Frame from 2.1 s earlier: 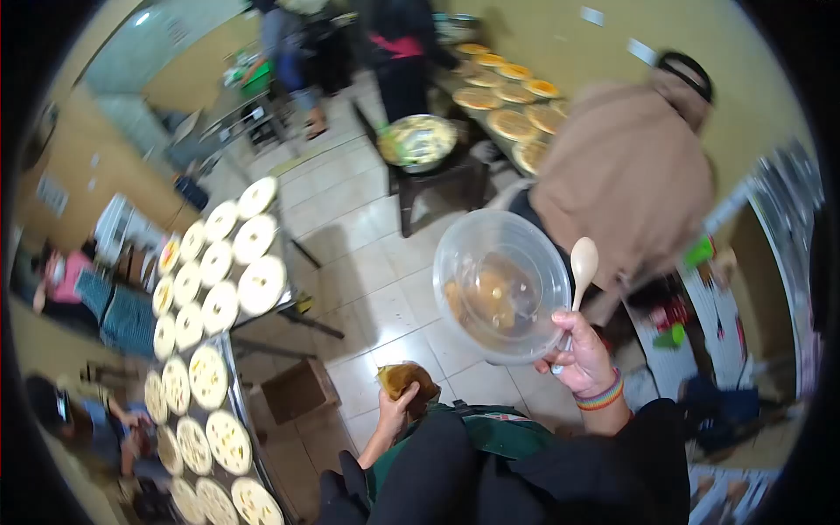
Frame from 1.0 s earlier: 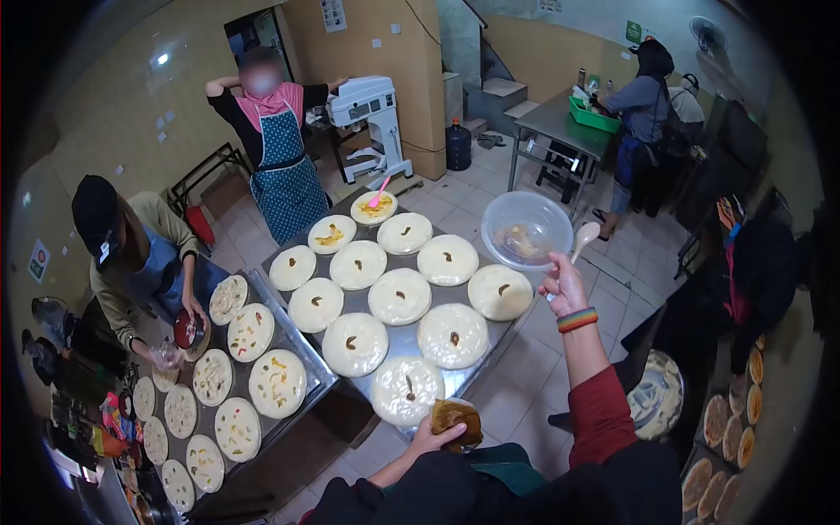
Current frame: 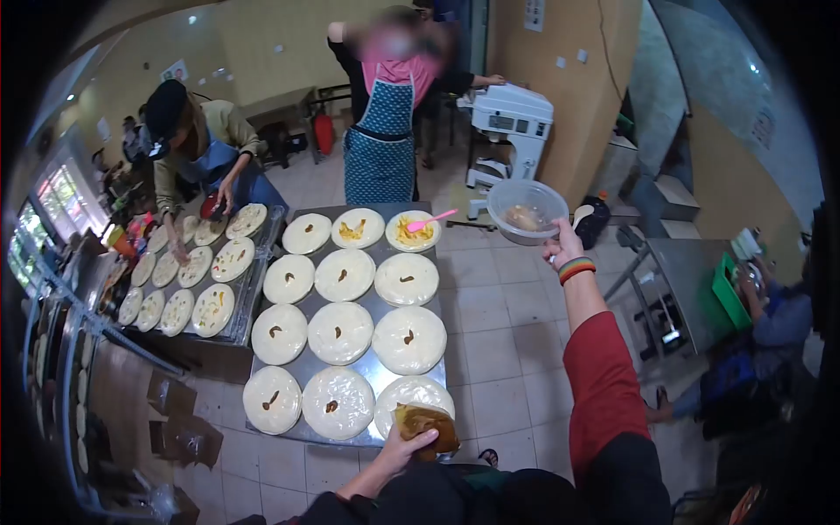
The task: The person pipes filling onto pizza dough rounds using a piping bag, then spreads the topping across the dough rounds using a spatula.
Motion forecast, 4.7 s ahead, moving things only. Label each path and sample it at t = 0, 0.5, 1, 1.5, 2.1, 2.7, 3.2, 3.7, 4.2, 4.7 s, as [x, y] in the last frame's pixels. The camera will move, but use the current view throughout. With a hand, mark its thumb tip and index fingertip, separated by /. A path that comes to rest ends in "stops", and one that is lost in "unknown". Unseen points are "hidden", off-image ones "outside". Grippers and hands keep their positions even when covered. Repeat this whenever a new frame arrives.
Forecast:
clear plastic bowl: [528, 211] [512, 169] [494, 141] [454, 123] [420, 127] [406, 138] [414, 136] [419, 138] [419, 142] [412, 136]
cream plastic spoon: [579, 219] [556, 167] [527, 133] [484, 115] [443, 119] [427, 128] [434, 124] stops
piping bag of brown filling: [427, 428] [492, 383] [527, 297] [498, 234] [482, 193] [478, 190] [476, 188] [475, 193] [478, 191] [482, 196]
left hand: [437, 433]/[434, 413] [502, 384]/[487, 375] [537, 290]/[521, 290] [502, 228]/[491, 230] [484, 187]/[473, 191] [481, 184]/[469, 190] [479, 182]/[468, 188] [478, 187]/[467, 192] [481, 186]/[470, 190] [484, 190]/[472, 194]
right hand: [555, 217]/[552, 224] [536, 171]/[536, 180] [512, 137]/[511, 145] [470, 119]/[469, 126] [434, 124]/[436, 129] [422, 134]/[424, 139] [430, 132]/[429, 136] [435, 132]/[436, 136] [436, 136]/[440, 140] [428, 132]/[428, 136]

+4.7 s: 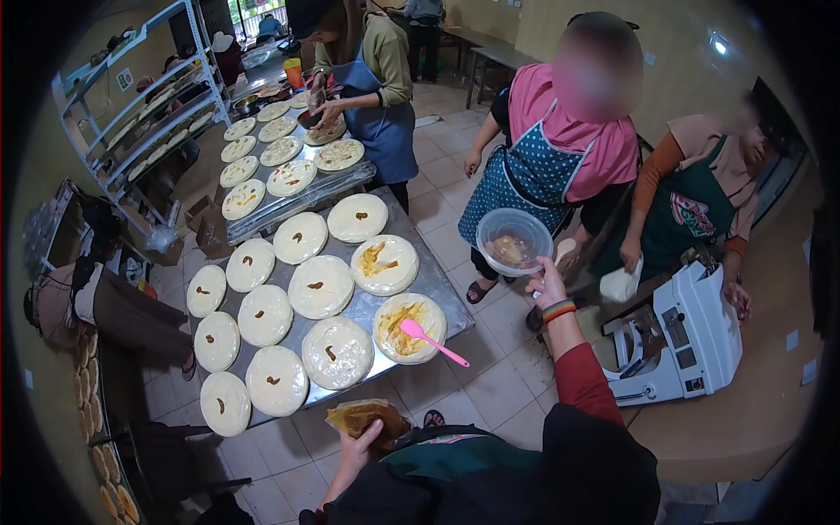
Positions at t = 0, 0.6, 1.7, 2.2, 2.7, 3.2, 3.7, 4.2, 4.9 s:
clear plastic bowl: [513, 241] [345, 324] [78, 421] [63, 395] [47, 339] [52, 265] [73, 213] [90, 214] [91, 251]
cream plastic spoon: [560, 255] [474, 302] [274, 374] [186, 377] [164, 350] [142, 284] [145, 223] [130, 217] hidden
piping bag of brown filling: [369, 421] [352, 435] [211, 478] [167, 465] [131, 421] [109, 346] [110, 268] [118, 245] [116, 250]
left hand: [381, 422]/[377, 405] [362, 433]/[357, 418] [214, 477]/[213, 467] [169, 465]/[170, 457] [130, 419]/[132, 414] [109, 342]/[113, 340] [109, 264]/[114, 267] [118, 242]/[119, 246] [115, 251]/[117, 254]
right hand: [540, 258]/[536, 261] [459, 317]/[459, 324] [270, 395]/[274, 398] [181, 394]/[186, 398] [157, 364]/[161, 367] [137, 298]/[139, 301] [142, 233]/[143, 236] [128, 228]/[130, 230] [110, 261]/[112, 263]

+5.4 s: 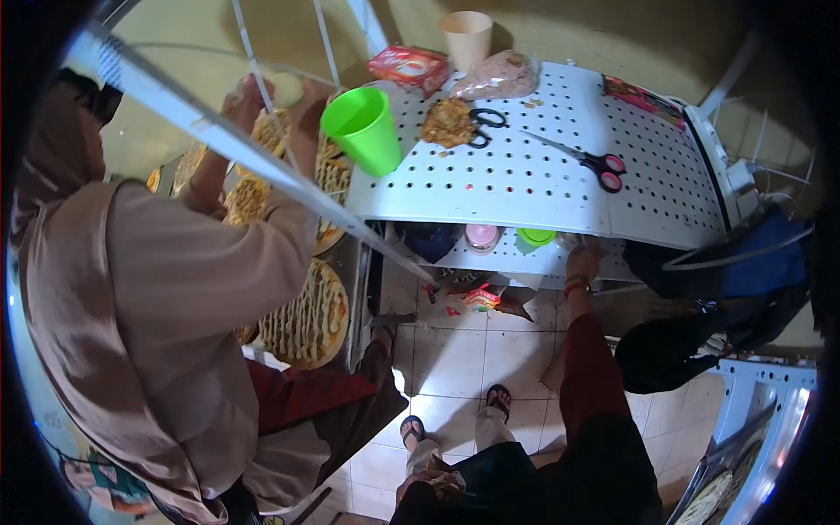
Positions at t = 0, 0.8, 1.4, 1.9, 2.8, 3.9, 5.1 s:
clear plastic bowl: [575, 241] outside hidden hidden hidden hidden hidden
piping bag of brown filling: [437, 484] outside outside outside [142, 495] outside outside
left hand: [431, 483]/[429, 471] outside outside outside/[167, 523] [138, 495]/[143, 495] outside outside
right hand: [577, 240]/[587, 240] [411, 497]/[412, 486] [222, 495]/[220, 489] [150, 493]/[151, 494] [153, 482]/[154, 486] outside outside

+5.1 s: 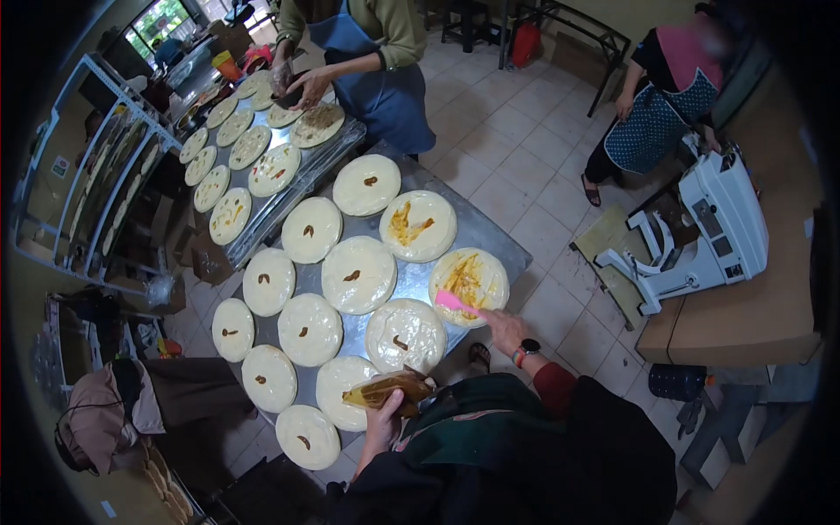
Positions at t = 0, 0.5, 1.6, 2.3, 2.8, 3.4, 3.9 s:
piping bag of brown filling: [390, 391] [406, 392] [405, 412] [395, 429] [388, 435] [382, 435] [365, 434]
pink spatula: [459, 306] [487, 271] [493, 274] [500, 293] [503, 278] [474, 324] [482, 298]
left hand: [402, 392]/[400, 378] [420, 393]/[420, 376] [417, 413]/[416, 399] [408, 431]/[405, 419] [400, 436]/[396, 427] [395, 435]/[392, 426] [378, 435]/[374, 424]
right hand: [496, 324]/[484, 312] [508, 300]/[502, 286] [509, 302]/[504, 289] [517, 321]/[514, 307] [505, 307]/[504, 304] [489, 352]/[490, 339] [485, 329]/[487, 320]

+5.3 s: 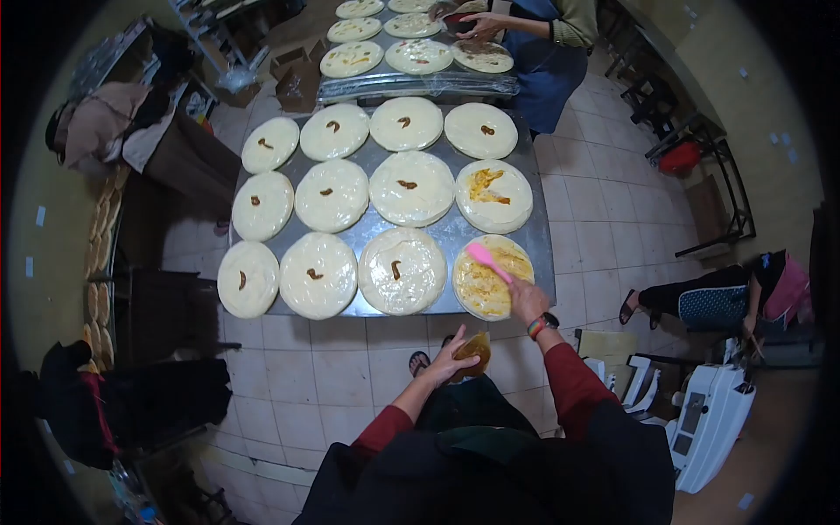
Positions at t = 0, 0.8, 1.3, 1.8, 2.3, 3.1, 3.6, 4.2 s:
piping bag of brown filling: [471, 354] [494, 349] [497, 344] [498, 343] [493, 344] [468, 342] [454, 343] [465, 339]
pink spatula: [491, 262] [496, 295] [520, 310] [538, 251] [520, 320] [525, 242] [505, 183] [486, 199]
left hand: [478, 357]/[477, 340] [498, 353]/[493, 346] [504, 345]/[498, 340] [505, 345]/[500, 341] [499, 346]/[495, 334] [474, 348]/[474, 335] [461, 341]/[456, 338] [473, 337]/[466, 336]
right hand: [514, 286]/[510, 279] [529, 308]/[523, 299] [554, 323]/[547, 314] [558, 276]/[554, 265] [546, 339]/[542, 328] [541, 270]/[539, 258] [523, 203]/[520, 194] [513, 208]/[506, 200]

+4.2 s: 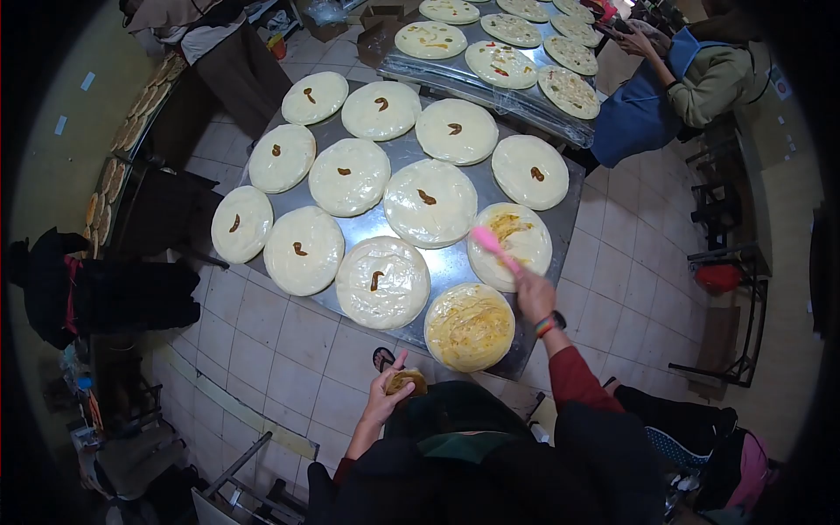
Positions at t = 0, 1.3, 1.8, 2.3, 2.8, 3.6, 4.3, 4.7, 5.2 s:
piping bag of brown filling: [406, 383] [409, 379] [409, 383] [418, 385] [418, 389] [409, 391] [441, 384] [437, 379] [435, 377]
pink spatula: [497, 251] [519, 298] [559, 263] [517, 245] [547, 238] [503, 292] [483, 259] [489, 276] [536, 299]
left hand: [414, 385]/[408, 381] [418, 382]/[415, 372] [417, 384]/[412, 374] [426, 387]/[420, 375] [425, 393]/[420, 386] [418, 394]/[412, 388] [446, 388]/[445, 373] [443, 383]/[430, 355] [442, 382]/[436, 361]
right hand: [520, 274]/[518, 261] [542, 327]/[540, 314] [568, 302]/[568, 283] [547, 279]/[542, 261] [563, 267]/[562, 256] [527, 320]/[526, 308] [512, 283]/[506, 272] [519, 299]/[513, 287] [560, 328]/[556, 313]

